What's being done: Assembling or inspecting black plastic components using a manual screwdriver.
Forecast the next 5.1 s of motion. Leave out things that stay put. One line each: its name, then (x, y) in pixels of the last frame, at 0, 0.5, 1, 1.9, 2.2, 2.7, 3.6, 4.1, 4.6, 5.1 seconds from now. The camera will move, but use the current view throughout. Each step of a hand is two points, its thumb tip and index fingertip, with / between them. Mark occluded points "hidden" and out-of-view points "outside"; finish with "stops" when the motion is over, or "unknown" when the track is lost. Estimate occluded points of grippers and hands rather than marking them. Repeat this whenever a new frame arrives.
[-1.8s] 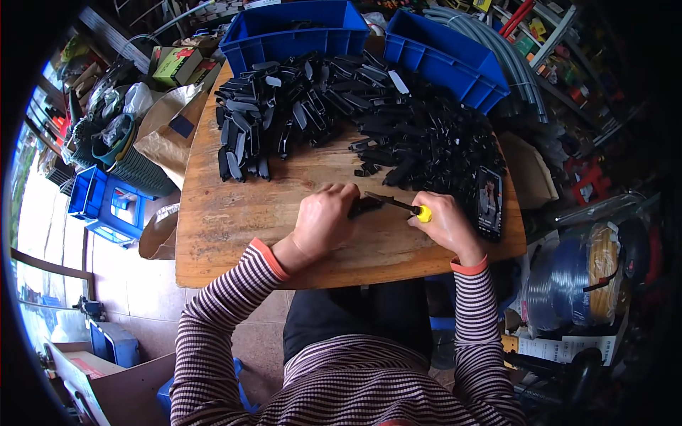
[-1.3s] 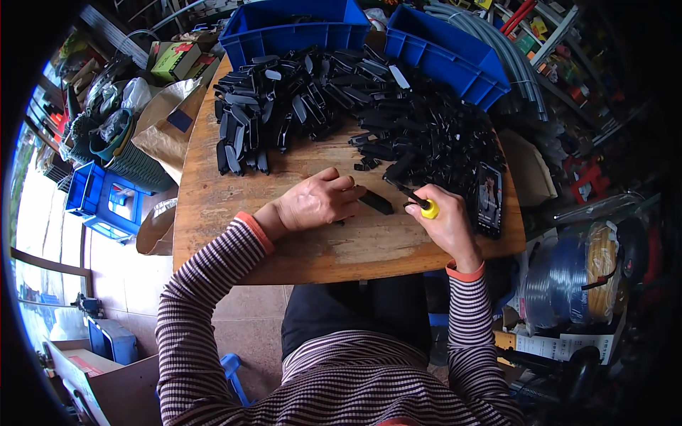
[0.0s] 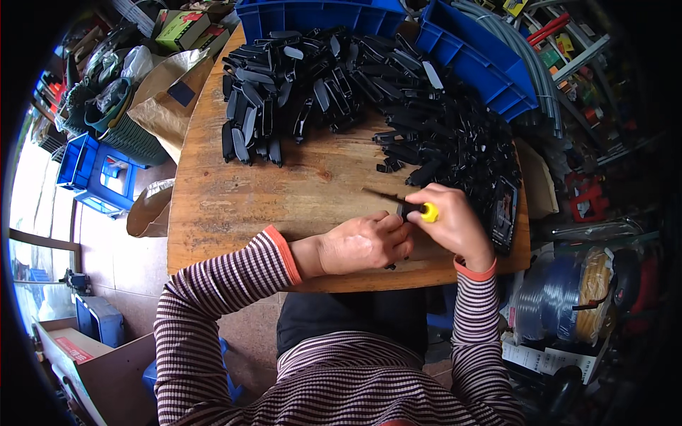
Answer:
yellow-handled screwdriver: (424, 211) (514, 191) (448, 219) (439, 220) (444, 215) (419, 206) (479, 168) (379, 156) (381, 148) (400, 156)
black plastic shell: (402, 214) (407, 210) (391, 168) hidden hidden hidden hidden hidden hidden hidden
black plastic shell: hidden hidden hidden hidden (389, 202) (400, 210) (403, 211) (354, 178) hidden hidden
left hand: (391, 249)/(403, 238) (389, 249)/(403, 238) (368, 172)/(392, 161) (341, 108)/(345, 90) (382, 228)/(387, 211) (376, 249)/(395, 235) (389, 247)/(414, 235) (345, 185)/(355, 169) (352, 142)/(368, 118) (327, 169)/(343, 152)
right hand: (416, 210)/(417, 203) (476, 166)/(477, 167) (440, 220)/(446, 208) (428, 220)/(436, 214) (429, 211)/(437, 207) (411, 204)/(415, 198) (430, 152)/(433, 154) (386, 164)/(381, 156) (381, 164)/(385, 151) (389, 169)/(396, 156)

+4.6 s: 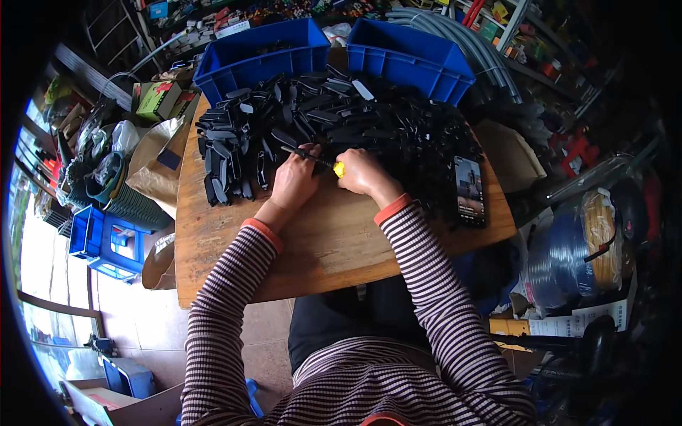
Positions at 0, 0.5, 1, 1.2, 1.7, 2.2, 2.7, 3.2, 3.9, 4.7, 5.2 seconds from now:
yellow-handled screwdriver: (336, 167) (348, 169) (384, 203) (370, 207) (392, 166) (377, 168) (369, 177) (384, 221) (363, 214) (380, 166) (363, 183)
black plastic shell: hidden (302, 155) (349, 214) (349, 215) (349, 218) (347, 212) hidden hidden hidden hidden hidden
black plastic shell: hidden (333, 167) (327, 165) (327, 165) (327, 165) (327, 165) (330, 172) (337, 202) (352, 217) (350, 209) (280, 169)
left hand: (309, 169)/(316, 145) (293, 197)/(303, 179) (340, 248)/(357, 236) (344, 252)/(357, 241) (347, 255)/(358, 243) (348, 243)/(361, 228) (328, 189)/(334, 167) (335, 240)/(348, 215) (349, 254)/(363, 231) (353, 244)/(370, 226) (280, 177)/(282, 168)
right hand: (340, 180)/(340, 169) (342, 182)/(346, 170) (364, 205)/(370, 197) (359, 207)/(360, 201) (363, 175)/(368, 169) (363, 168)/(369, 164) (362, 181)/(365, 174) (376, 224)/(375, 216) (362, 211)/(359, 203) (363, 166)/(367, 164) (363, 188)/(364, 180)

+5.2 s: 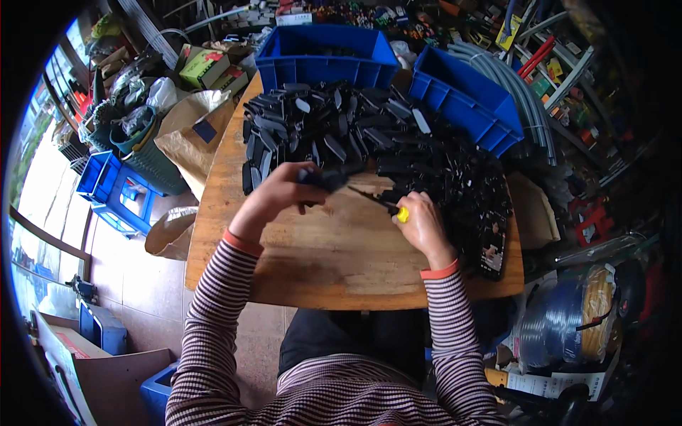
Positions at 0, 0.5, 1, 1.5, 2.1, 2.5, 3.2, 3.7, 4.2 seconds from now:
yellow-handled screwdriver: (399, 212) (390, 229) (393, 236) (434, 247) (433, 240) (416, 237) (409, 243) (450, 193) (385, 203)
black plastic shell: hidden hidden (352, 202) (354, 206) (377, 227) (391, 239) (390, 241) (390, 237) hidden
left hand: (325, 186)/(328, 178) (354, 133)/(355, 130) (348, 198)/(361, 195) (351, 238)/(374, 231) (387, 255)/(403, 245) (379, 280)/(398, 267) (372, 287)/(388, 271) (379, 273)/(397, 261) (304, 183)/(302, 163)
right hand: (397, 217)/(401, 209) (389, 232)/(392, 227) (388, 238)/(395, 228) (414, 242)/(423, 238) (414, 236)/(423, 233) (406, 235)/(411, 230) (402, 236)/(403, 230) (411, 192)/(413, 191) (393, 207)/(392, 200)

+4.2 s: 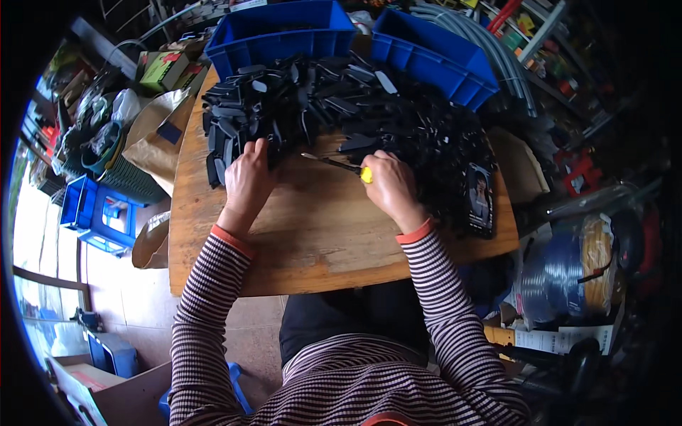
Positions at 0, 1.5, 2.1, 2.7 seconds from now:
yellow-handled screwdriver: (362, 173) (375, 212) (391, 164) (419, 203)
black plastic shell: (271, 151) (365, 214) (366, 215) (350, 207)
left hand: (275, 164)/(270, 143) (360, 250)/(368, 241) (360, 254)/(374, 242) (340, 209)/(348, 196)
right hand: (371, 175)/(369, 168) (377, 208)/(374, 202) (353, 161)/(355, 161) (409, 204)/(415, 195)

